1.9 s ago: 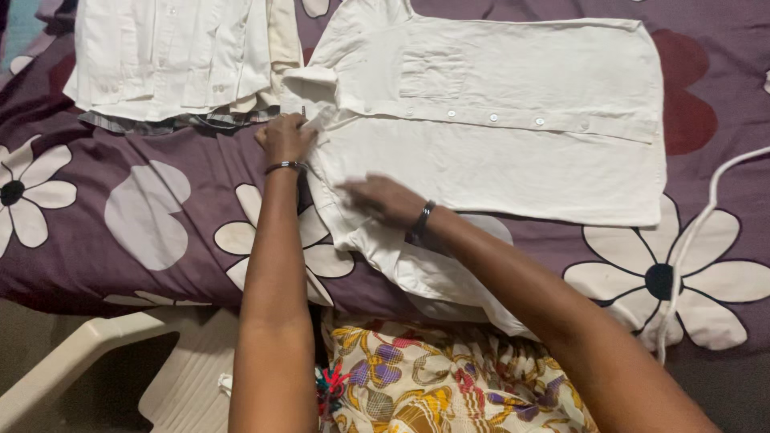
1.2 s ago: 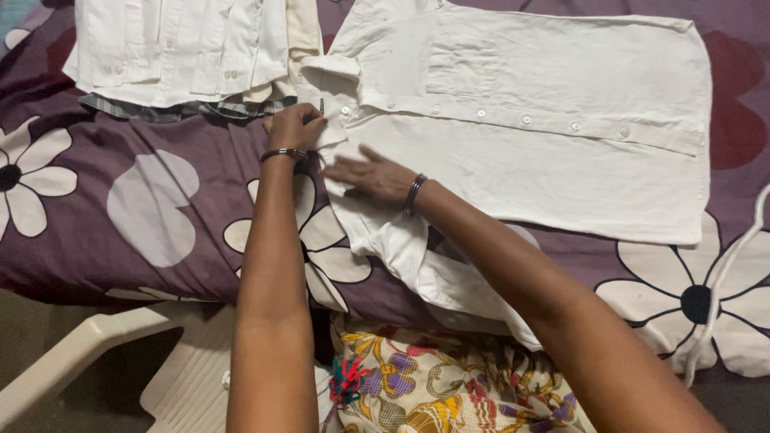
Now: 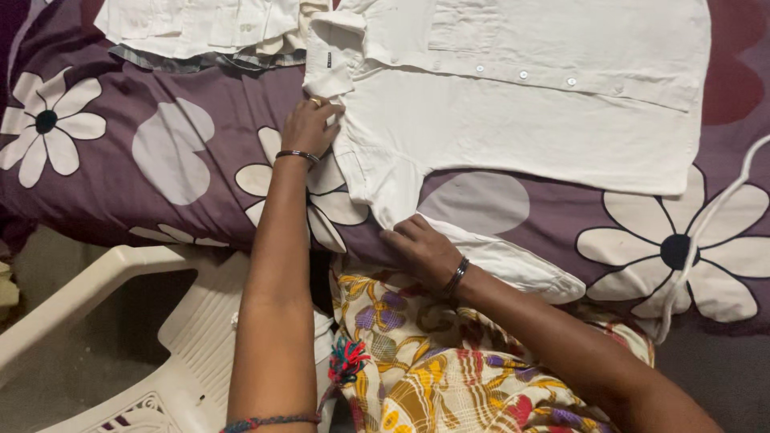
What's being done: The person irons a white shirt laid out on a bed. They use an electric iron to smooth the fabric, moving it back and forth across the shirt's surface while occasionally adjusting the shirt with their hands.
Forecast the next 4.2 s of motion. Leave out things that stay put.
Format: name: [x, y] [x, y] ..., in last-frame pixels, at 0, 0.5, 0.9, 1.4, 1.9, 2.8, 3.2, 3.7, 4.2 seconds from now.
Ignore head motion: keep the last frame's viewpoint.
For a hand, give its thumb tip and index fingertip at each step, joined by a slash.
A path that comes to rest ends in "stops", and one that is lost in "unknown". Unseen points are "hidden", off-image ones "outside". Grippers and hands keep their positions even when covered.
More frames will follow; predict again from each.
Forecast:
white long-sleeved button-up shirt: [499, 84] [495, 83] [492, 85] [489, 86] [497, 86] [482, 78] stops
left hand: [336, 127]/[340, 112] [355, 140]/[343, 108] [355, 144]/[339, 109] [364, 204]/[365, 199] [347, 187]/[350, 184] [411, 143]/[386, 113] [468, 130]/[500, 104] [478, 107]/[472, 70] [404, 138]/[392, 110]
right hand: [400, 260]/[384, 231] [412, 228]/[408, 204] [457, 352]/[432, 304] [423, 195]/[394, 180] [414, 189]/[398, 175] [463, 174]/[458, 145] [515, 156]/[523, 122] [755, 92]/outside outside

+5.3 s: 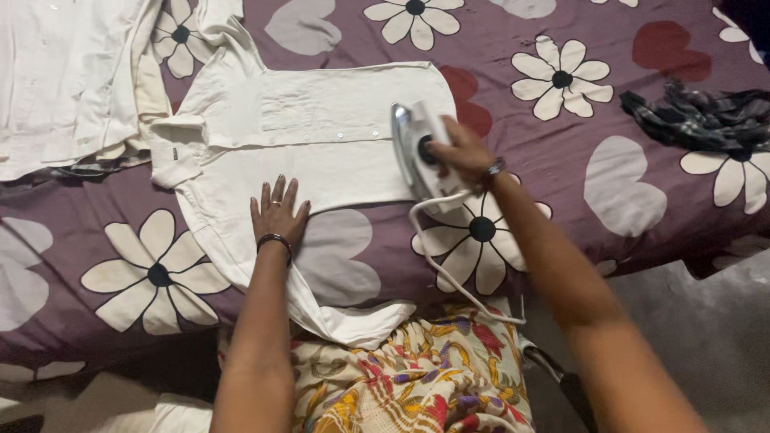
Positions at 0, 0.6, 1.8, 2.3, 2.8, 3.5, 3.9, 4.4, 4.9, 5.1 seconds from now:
white and chrome electric iron: [426, 153] [419, 173] [446, 163] [392, 157] [373, 166] [371, 192] [329, 151] [314, 172] [323, 201] [322, 193]
left hand: [309, 204]/[294, 179] [309, 201]/[295, 177] [285, 207]/[273, 188] [269, 212]/[255, 191] [266, 212]/[254, 192] [266, 211]/[252, 191] [267, 213]/[253, 193] [261, 216]/[246, 196] [254, 218]/[242, 199] [254, 220]/[242, 200]
right hand: [428, 146]/[428, 126] [410, 153]/[422, 141] [445, 157]/[445, 135] [384, 149]/[388, 134] [363, 160]/[359, 142] [359, 190]/[354, 173] [321, 145]/[320, 130] [300, 170]/[292, 149] [313, 201]/[305, 185] [308, 190]/[300, 172]

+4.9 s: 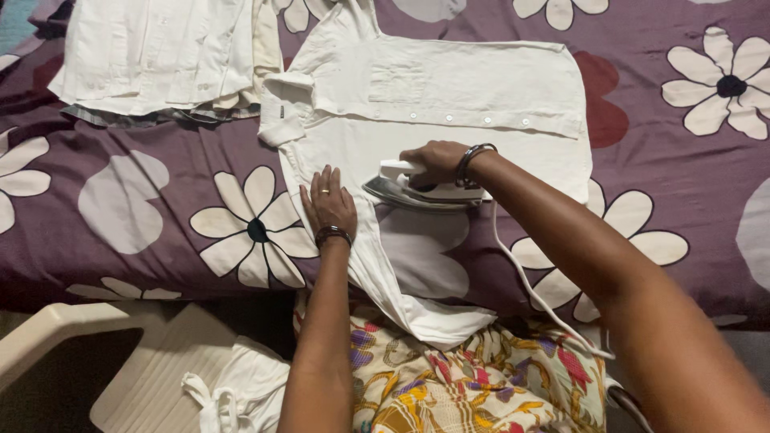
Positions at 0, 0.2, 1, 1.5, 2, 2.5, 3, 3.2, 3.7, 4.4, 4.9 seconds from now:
white and chrome electric iron: [421, 186] [420, 177] [354, 153] [343, 163] [364, 152] [347, 172] [331, 223] [342, 233] [385, 162] [446, 163] [498, 167]
left hand: [345, 191]/[336, 169] [345, 193]/[336, 170] [345, 193]/[331, 178] [324, 195]/[317, 180] [321, 215]/[299, 194] [310, 215]/[303, 207] [266, 161]/[270, 148] [282, 155]/[284, 145] [331, 162]/[328, 143] [337, 166]/[327, 141] [362, 152]/[347, 134]
right hand: [410, 184]/[403, 165] [407, 171]/[399, 150] [343, 151]/[331, 127] [332, 161]/[320, 139] [351, 147]/[344, 123] [333, 167]/[326, 145] [312, 221]/[314, 200] [322, 232]/[323, 213] [364, 144]/[366, 130] [437, 139]/[445, 124] [494, 146]/[504, 129]

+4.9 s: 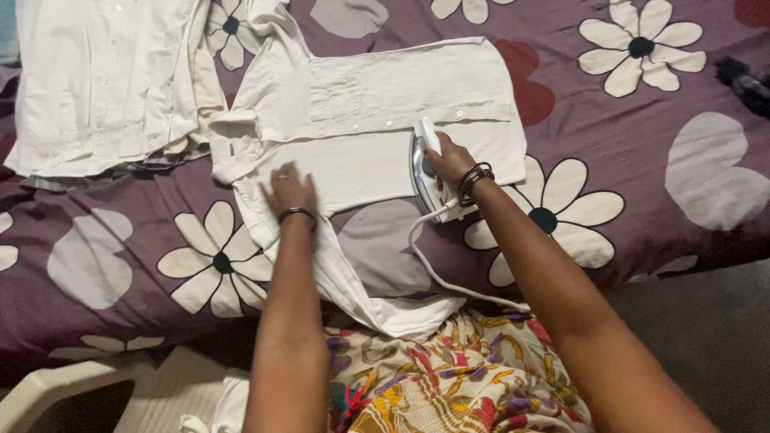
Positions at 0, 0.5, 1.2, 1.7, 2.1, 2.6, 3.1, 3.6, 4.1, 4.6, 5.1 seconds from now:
white and chrome electric iron: [436, 171] [488, 170] [564, 142] [491, 96] [517, 87] [497, 75] [453, 88] [478, 82] [529, 86] [432, 113] [423, 92]
left hand: [309, 178]/[293, 162] [377, 182]/[365, 157] [386, 162]/[371, 133] [384, 161]/[370, 134] [383, 161]/[370, 135] [387, 159]/[373, 135] [388, 160]/[374, 134] [387, 162]/[374, 136] [387, 163]/[373, 136] [379, 175]/[360, 148] [379, 172]/[359, 147]
right hand: [426, 152]/[435, 134] [483, 152]/[489, 136] [560, 131]/[568, 106] [490, 85]/[494, 66] [520, 70]/[530, 56] [500, 54]/[505, 35] [451, 65]/[458, 56] [475, 61]/[485, 48] [528, 65]/[538, 56] [423, 92]/[432, 77] [416, 70]/[423, 60]

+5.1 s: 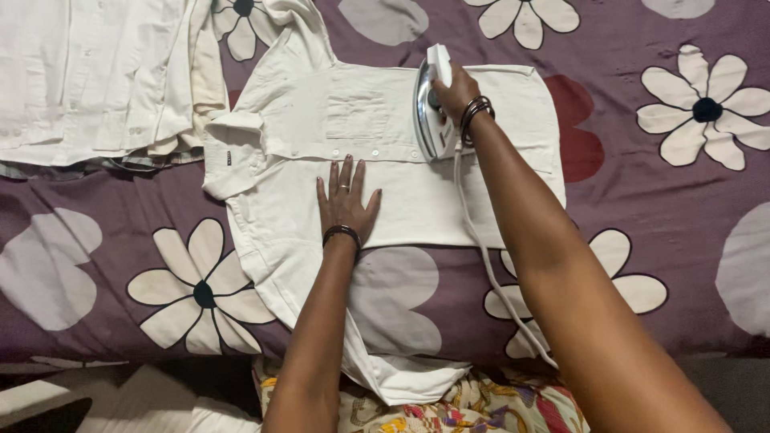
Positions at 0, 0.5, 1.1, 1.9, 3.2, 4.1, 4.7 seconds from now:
white and chrome electric iron: [438, 106] [430, 102] [396, 112] [391, 88] [469, 103] [501, 100] [543, 104]
left hand: [379, 191]/[360, 159] [378, 191]/[361, 161] [377, 185]/[363, 155] [329, 187]/[322, 157] stops
right hand: [434, 82]/[442, 70] [423, 74]/[427, 67] [387, 84]/[398, 77] [383, 56]/[396, 46] [468, 74]/[473, 72] [501, 71]/[504, 71] [547, 76]/[548, 78]

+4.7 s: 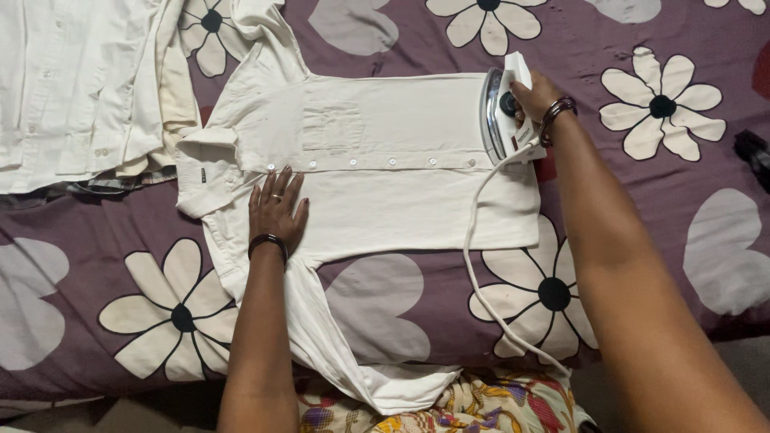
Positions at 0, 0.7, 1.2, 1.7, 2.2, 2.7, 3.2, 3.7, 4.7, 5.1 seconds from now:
white and chrome electric iron: [510, 112] [534, 136] [515, 185] [543, 193] [505, 182] [465, 167] [469, 176] [469, 177] [426, 165] [429, 171]
right hand: [512, 85]/[513, 87] [536, 107]/[537, 111] [519, 156]/[519, 156] [551, 165]/[548, 173] [506, 154]/[510, 150] [458, 140]/[466, 136] [464, 149]/[470, 147] [466, 149]/[472, 147] [419, 141]/[424, 136] [423, 147]/[426, 142]

